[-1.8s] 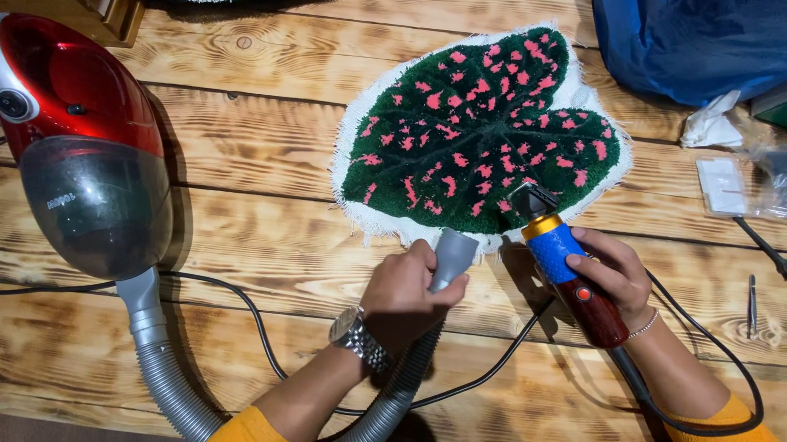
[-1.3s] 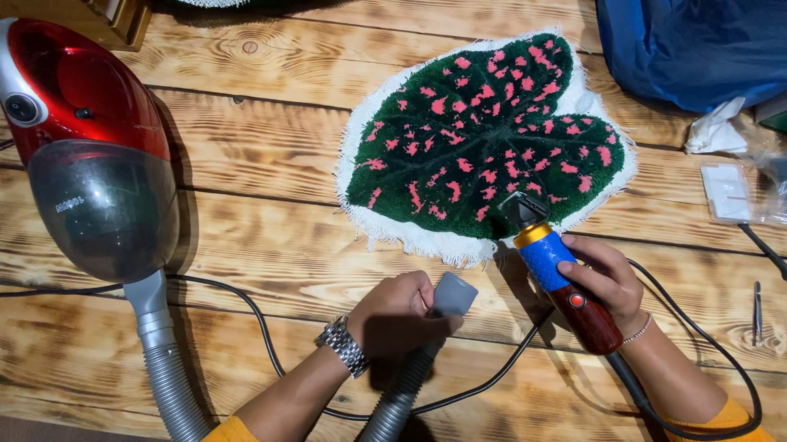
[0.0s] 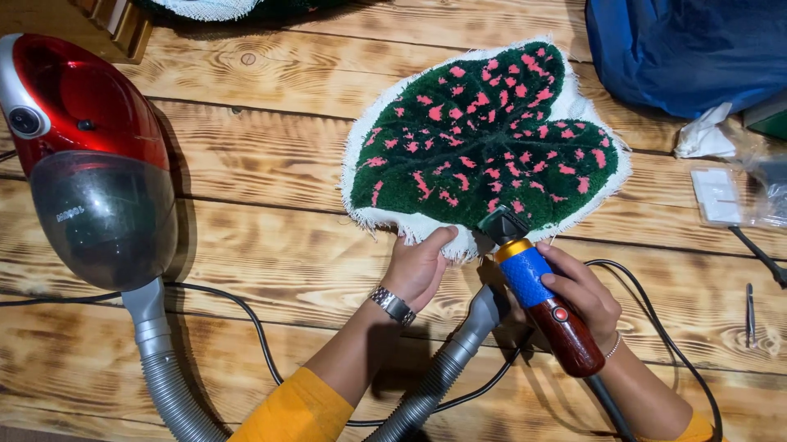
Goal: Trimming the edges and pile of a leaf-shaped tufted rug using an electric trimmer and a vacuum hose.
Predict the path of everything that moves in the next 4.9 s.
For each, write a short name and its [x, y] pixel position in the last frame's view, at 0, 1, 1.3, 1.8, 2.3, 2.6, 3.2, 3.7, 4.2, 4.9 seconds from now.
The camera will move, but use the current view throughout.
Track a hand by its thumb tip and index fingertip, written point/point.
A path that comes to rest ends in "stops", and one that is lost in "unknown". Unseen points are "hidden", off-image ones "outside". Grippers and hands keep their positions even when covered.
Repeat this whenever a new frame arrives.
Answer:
electric trimmer with blue grip: [541, 295] [519, 289] [516, 286] [514, 285] [518, 289] [515, 286] [512, 285] [515, 288] [512, 284] [508, 288]
left hand: [453, 230]/[449, 214] [453, 232]/[449, 241] [453, 232]/[448, 242] [454, 233]/[453, 238] [454, 235]/[450, 239] [453, 235]/[451, 239] [453, 236]/[450, 240] [454, 234]/[453, 230] [454, 236]/[451, 238] [454, 231]/[456, 227]
right hand: [511, 305]/[549, 274] [493, 296]/[519, 264] [491, 292]/[516, 262] [489, 295]/[512, 262] [498, 295]/[517, 267] [496, 296]/[514, 265] [492, 294]/[510, 262] [498, 292]/[511, 265] [494, 293]/[510, 262] [500, 288]/[506, 265]

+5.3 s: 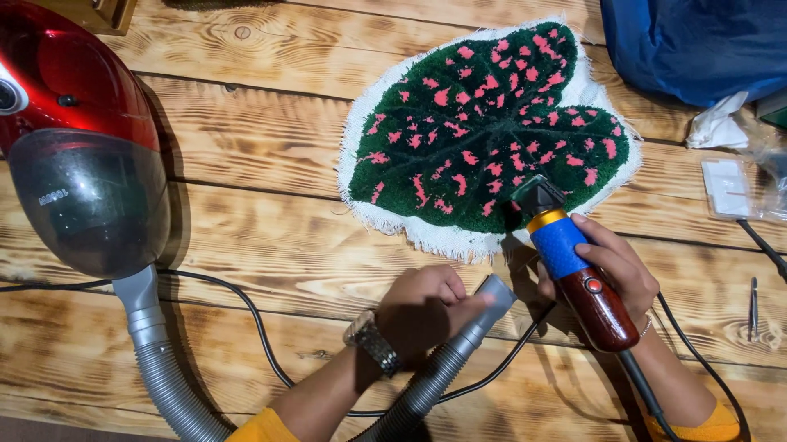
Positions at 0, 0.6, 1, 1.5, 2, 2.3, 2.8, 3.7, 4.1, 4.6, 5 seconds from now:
electric trimmer with blue grip: [574, 270] [578, 273] [574, 266] [548, 283] [550, 288] [549, 290] [533, 287] [528, 281] stops
grey vacuum hose with nozzle: [491, 303] [450, 262] [457, 262] [459, 304] [480, 300] stops
left hand: [485, 306]/[459, 301] [464, 279]/[430, 282] [468, 283]/[435, 287] [453, 341]/[444, 292] [425, 223]/[418, 228] [437, 221]/[423, 217] [454, 221]/[455, 206] [454, 221]/[457, 214] stops
right hand: [534, 271]/[586, 244] [538, 272]/[590, 245] [534, 270]/[590, 242] [514, 290]/[552, 258] [517, 294]/[555, 266] [517, 299]/[555, 269] [505, 293]/[534, 264] [502, 290]/[530, 259] stops

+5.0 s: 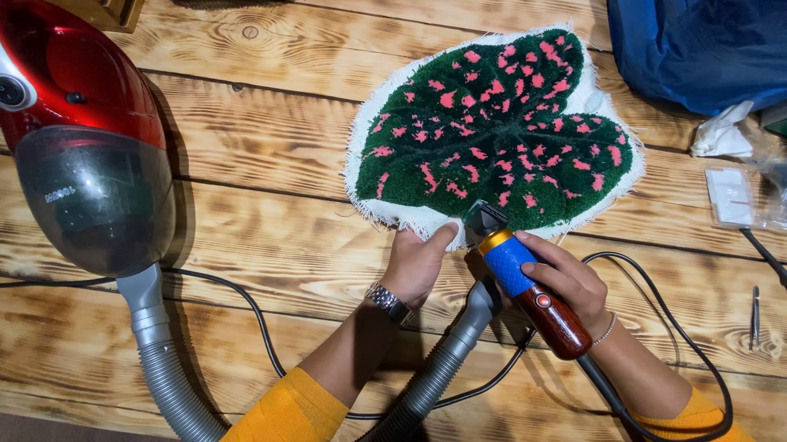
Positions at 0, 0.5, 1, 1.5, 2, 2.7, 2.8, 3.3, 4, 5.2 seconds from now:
left hand: [453, 225]/[459, 221] [453, 227]/[457, 222] [452, 228]/[456, 234] [452, 228]/[457, 220] [454, 229]/[457, 234] [455, 229]/[456, 239] [450, 225]/[450, 231] [448, 218]/[447, 229] [450, 219]/[454, 227] [451, 218]/[455, 226]
right hand: [501, 293]/[527, 262] [500, 294]/[521, 264] [510, 292]/[531, 263] [504, 291]/[526, 262] [500, 294]/[522, 261] [501, 292]/[519, 262] [508, 297]/[526, 270] [517, 288]/[522, 273] [514, 286]/[516, 275] [514, 283]/[514, 274]

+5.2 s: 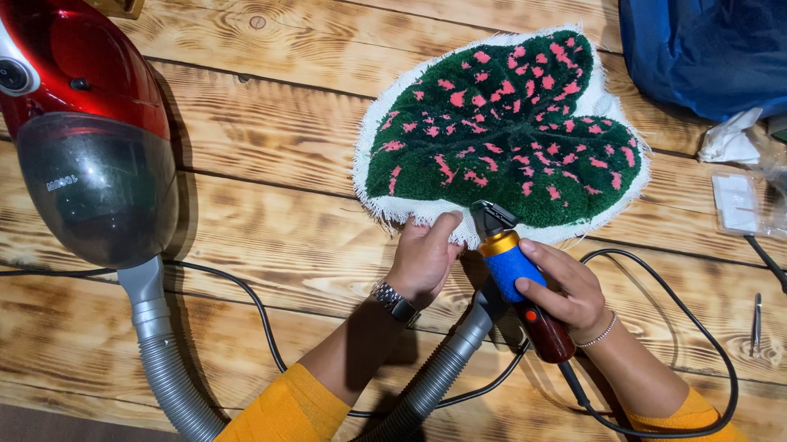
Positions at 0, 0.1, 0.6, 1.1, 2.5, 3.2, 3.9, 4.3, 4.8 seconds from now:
electric trimmer with blue grip: [521, 289] [521, 289] [518, 288] [514, 286] [563, 291] [529, 309] [521, 306] stops
grey vacuum hose with nozzle: [482, 311] [482, 311] [482, 311] [482, 311] [454, 291] [445, 293] [444, 286] stops
green and pink leaf-shaped tufted rug: [503, 134] [502, 134] [502, 134] [503, 133] [503, 153] stops
left hand: [457, 218]/[461, 226] [457, 216]/[459, 220] [457, 216]/[461, 211] [459, 215]/[459, 215] [460, 318]/[430, 314] [448, 320]/[418, 312] [449, 310]/[420, 303] stops
right hand: [519, 285]/[520, 276] [520, 284]/[521, 276] [516, 281]/[517, 275] [511, 282]/[512, 274] [537, 297]/[572, 275] [528, 308]/[525, 288] [521, 310]/[513, 292] stops

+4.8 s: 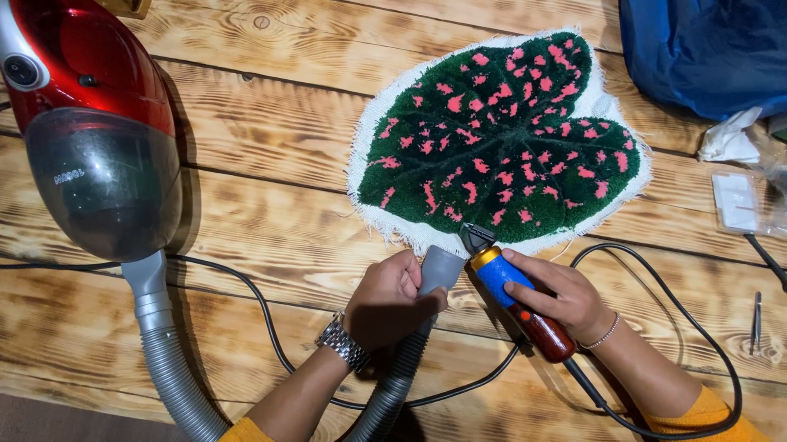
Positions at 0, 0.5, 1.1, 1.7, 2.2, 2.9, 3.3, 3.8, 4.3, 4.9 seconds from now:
grey vacuum hose with nozzle: [439, 274] [437, 274] [433, 273] [424, 280] [441, 269] stops
left hand: [443, 298]/[414, 291] [442, 298]/[413, 291] [439, 298]/[410, 291] [428, 305]/[399, 299] [449, 296]/[417, 285] stops
right hand: [518, 299]/[507, 282] [512, 296]/[502, 281] [506, 295]/[496, 280] [503, 295]/[495, 277] [510, 304]/[525, 275] [514, 296]/[520, 269] stops

